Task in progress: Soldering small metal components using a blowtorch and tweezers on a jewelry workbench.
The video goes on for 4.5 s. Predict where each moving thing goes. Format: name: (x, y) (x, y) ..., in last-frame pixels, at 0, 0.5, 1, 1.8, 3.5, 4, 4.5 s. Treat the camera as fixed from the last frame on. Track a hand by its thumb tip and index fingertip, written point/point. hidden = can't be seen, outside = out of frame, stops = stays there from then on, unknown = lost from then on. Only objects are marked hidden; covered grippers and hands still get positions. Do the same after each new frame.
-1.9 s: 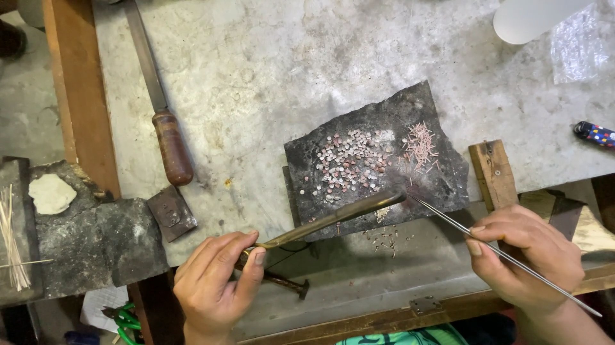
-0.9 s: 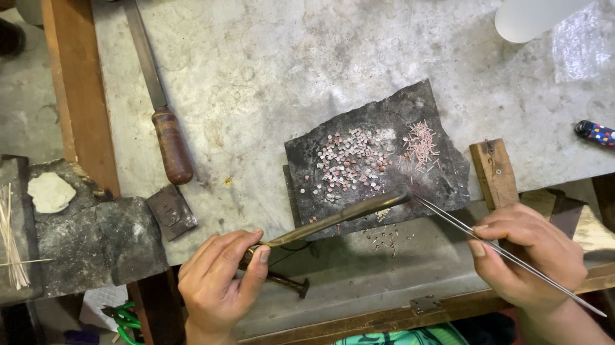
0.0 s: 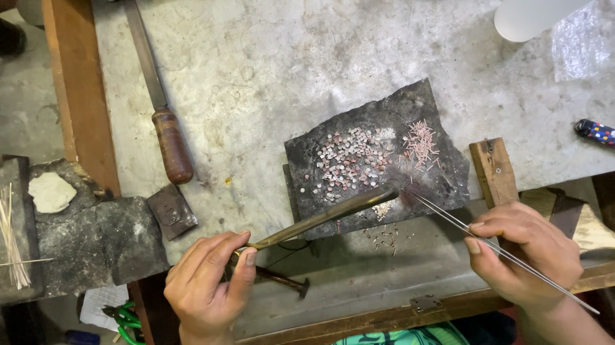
brass blowtorch: (309, 223) (308, 223) (305, 220) (298, 219) (252, 175) (262, 179) (260, 180)
long steel tweezers: (502, 252) (492, 253) (498, 253) (570, 226) (535, 144) stops
left hand: (252, 248)/(247, 237) (252, 248)/(247, 238) (248, 248)/(242, 238) (244, 250)/(239, 237) (215, 233)/(216, 226) (223, 234)/(223, 226) (222, 240)/(220, 229)
right hand: (465, 234)/(477, 227) (458, 240)/(468, 232) (464, 239)/(474, 233) (546, 218)/(567, 216) unknown

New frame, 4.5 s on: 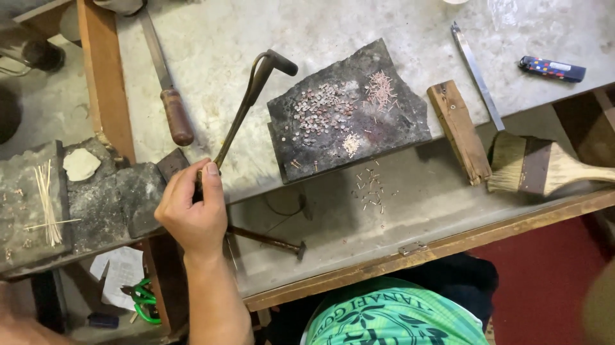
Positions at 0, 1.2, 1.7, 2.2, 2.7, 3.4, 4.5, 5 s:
brass blowtorch: (238, 118) (273, 157) (271, 152) (262, 122) (267, 134) (275, 143) (227, 119) (237, 121)
long steel tweezers: (478, 78) (478, 78) (478, 78) (478, 78) (497, 81) hidden (402, 108) (378, 126)
blue polka-dot lighter: (553, 69) (351, 146) (375, 167) (542, 57) (549, 56) hidden hidden hidden
left hand: (208, 165)/(208, 162) (226, 195)/(217, 186) (226, 186)/(218, 180) (218, 153)/(212, 158) (226, 161)/(218, 163) (230, 167)/(223, 164) (186, 158)/(181, 156) (196, 157)/(190, 155)
right hand: (600, 92)/(605, 74) (353, 132)/(349, 157) (388, 136)/(369, 160) (514, 58)/(530, 44) (508, 93)/(513, 96) unknown

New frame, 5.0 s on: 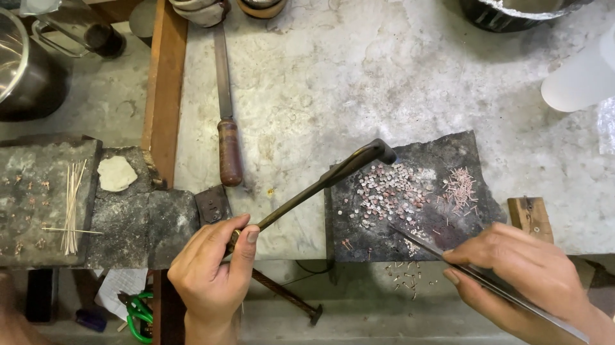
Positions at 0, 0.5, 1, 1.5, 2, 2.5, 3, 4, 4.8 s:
brass blowtorch: (306, 194) (306, 193) (304, 192) (304, 192) (296, 185) (284, 182) (284, 182) (287, 187) (285, 189)
long steel tweezers: (490, 283) (480, 287) (459, 287) (467, 295) (525, 243) (493, 216) (533, 230) (542, 240) (555, 232)
left hand: (254, 227)/(246, 220) (254, 226)/(246, 219) (253, 225)/(245, 218) (254, 225)/(246, 218) (244, 219)/(237, 215) (235, 218)/(231, 213) (236, 217)/(231, 212) stops
right hand: (448, 273)/(446, 259) (451, 287)/(447, 267) (446, 294)/(440, 284) (456, 297)/(452, 285) (500, 247)/(504, 228) (470, 234)/(470, 214) (508, 244)/(506, 229) (505, 254)/(505, 238) (517, 245)/(516, 233)

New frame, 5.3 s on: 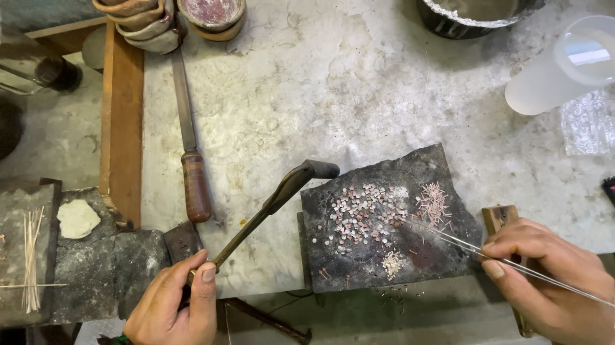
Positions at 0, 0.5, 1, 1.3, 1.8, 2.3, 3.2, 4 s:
long steel tweezers: (519, 266) (502, 253) (505, 249) (507, 245) (503, 236) (490, 237) (500, 246) (485, 242)
right hand: (489, 261)/(486, 247) (477, 254)/(474, 238) (483, 248)/(480, 234) (487, 246)/(484, 228) (482, 237)/(476, 216) (467, 240)/(459, 217) (469, 247)/(459, 223) (473, 249)/(459, 225)

